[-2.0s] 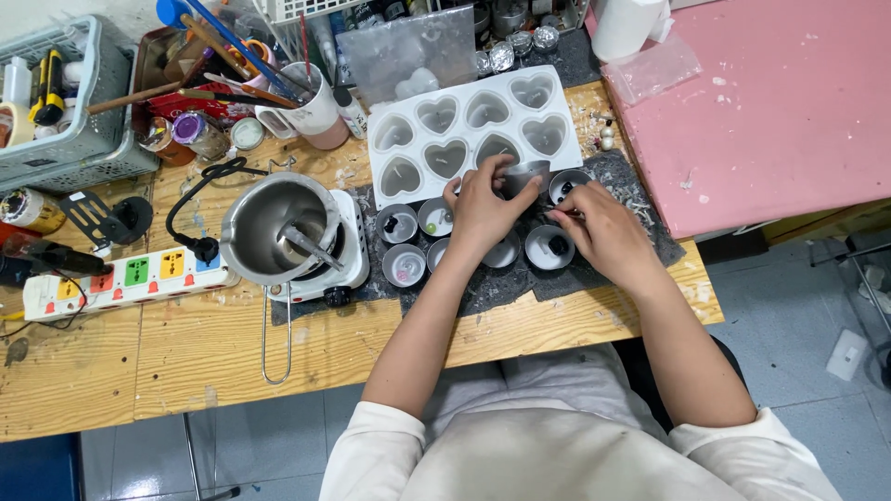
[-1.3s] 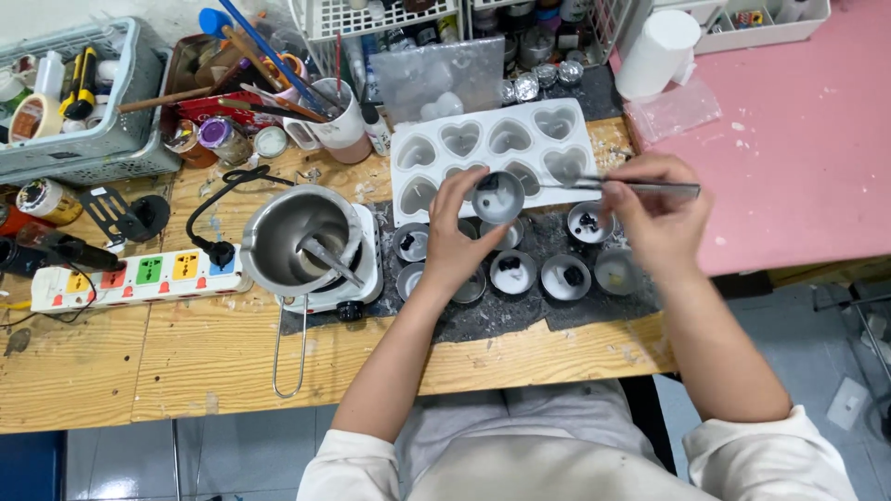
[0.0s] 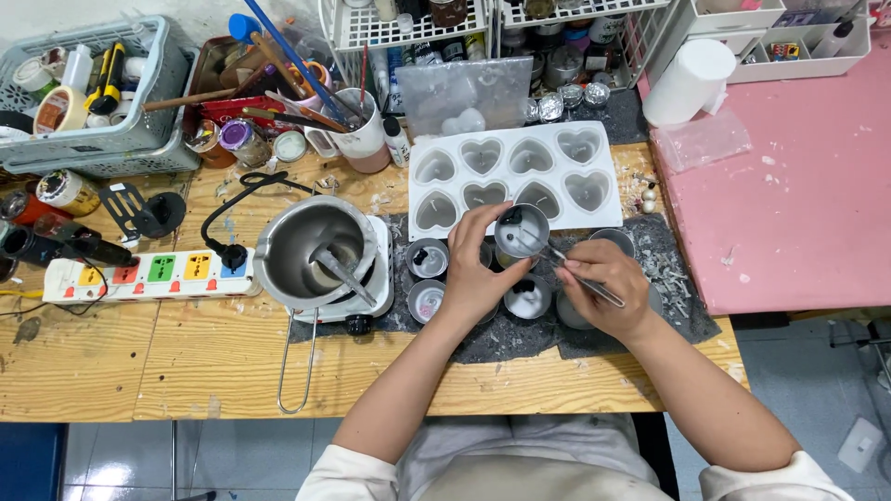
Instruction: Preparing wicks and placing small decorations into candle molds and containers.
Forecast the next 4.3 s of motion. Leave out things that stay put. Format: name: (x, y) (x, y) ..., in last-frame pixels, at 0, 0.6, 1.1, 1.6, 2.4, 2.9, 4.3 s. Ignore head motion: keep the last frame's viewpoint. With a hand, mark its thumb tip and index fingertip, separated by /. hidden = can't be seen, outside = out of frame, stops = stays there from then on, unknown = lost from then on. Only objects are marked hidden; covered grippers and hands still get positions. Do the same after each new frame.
metal tweezers: (574, 271) (578, 264) (592, 268) (584, 272) (578, 270) (573, 270) (619, 261)
right hand: (558, 269)/(575, 266) (558, 257)/(577, 257) (569, 259)/(588, 258) (564, 272)/(581, 266) (560, 271)/(572, 263) (555, 275)/(570, 266) (581, 255)/(600, 252)

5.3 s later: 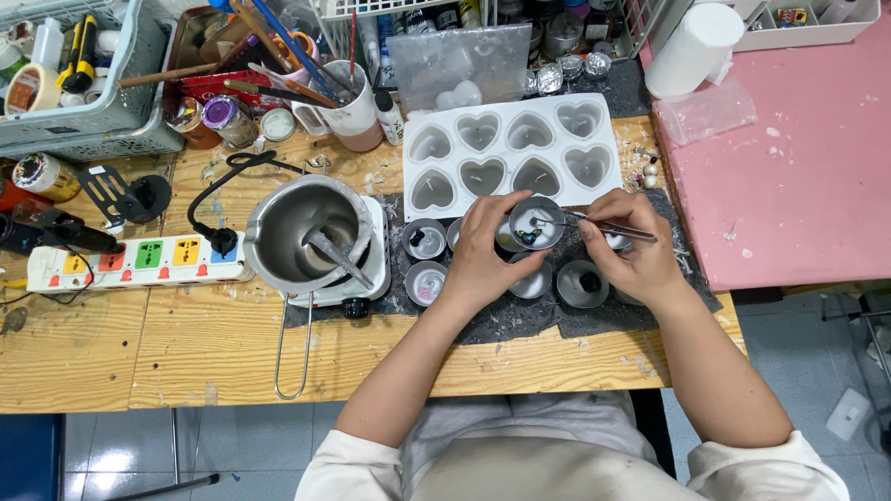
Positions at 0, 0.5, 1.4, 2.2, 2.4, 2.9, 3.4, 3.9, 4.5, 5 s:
small metal candle cup: (536, 223) (545, 232) (544, 234) (548, 235) (547, 238) (546, 236) (546, 234) (545, 232) (550, 236) (548, 244)
metal tweezers: (603, 225) (593, 238) (593, 235) (603, 233) (591, 240) (593, 236) (596, 234) (606, 221) (617, 196) (577, 222)
left hand: (545, 255)/(527, 191) (543, 268)/(542, 203) (543, 269)/(543, 205) (547, 270)/(547, 206) (546, 271)/(547, 208) (547, 271)/(545, 206) (545, 270)/(543, 205) (548, 266)/(541, 203) (546, 271)/(539, 200) (545, 277)/(543, 212)
right hand: (582, 227)/(599, 217) (576, 246)/(590, 232) (576, 242)/(591, 230) (590, 236)/(605, 222) (574, 246)/(586, 233) (577, 244)/(588, 231) (579, 243)/(590, 227) (590, 224)/(610, 212) (612, 194)/(602, 193) (563, 234)/(559, 217)

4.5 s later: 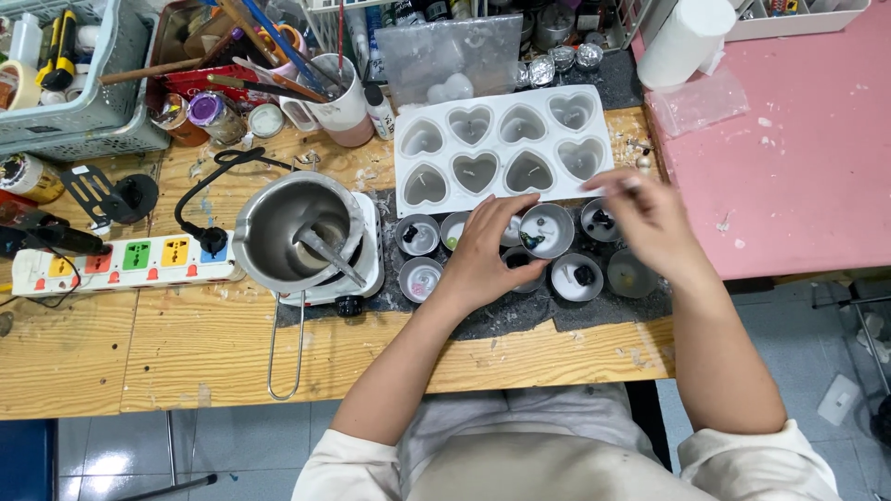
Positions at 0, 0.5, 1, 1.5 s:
metal tweezers: (613, 188) (573, 215) (566, 210) (563, 210)
right hand: (607, 186)/(597, 185) (559, 228)/(554, 210) (557, 223)/(549, 207) (551, 221)/(551, 207)

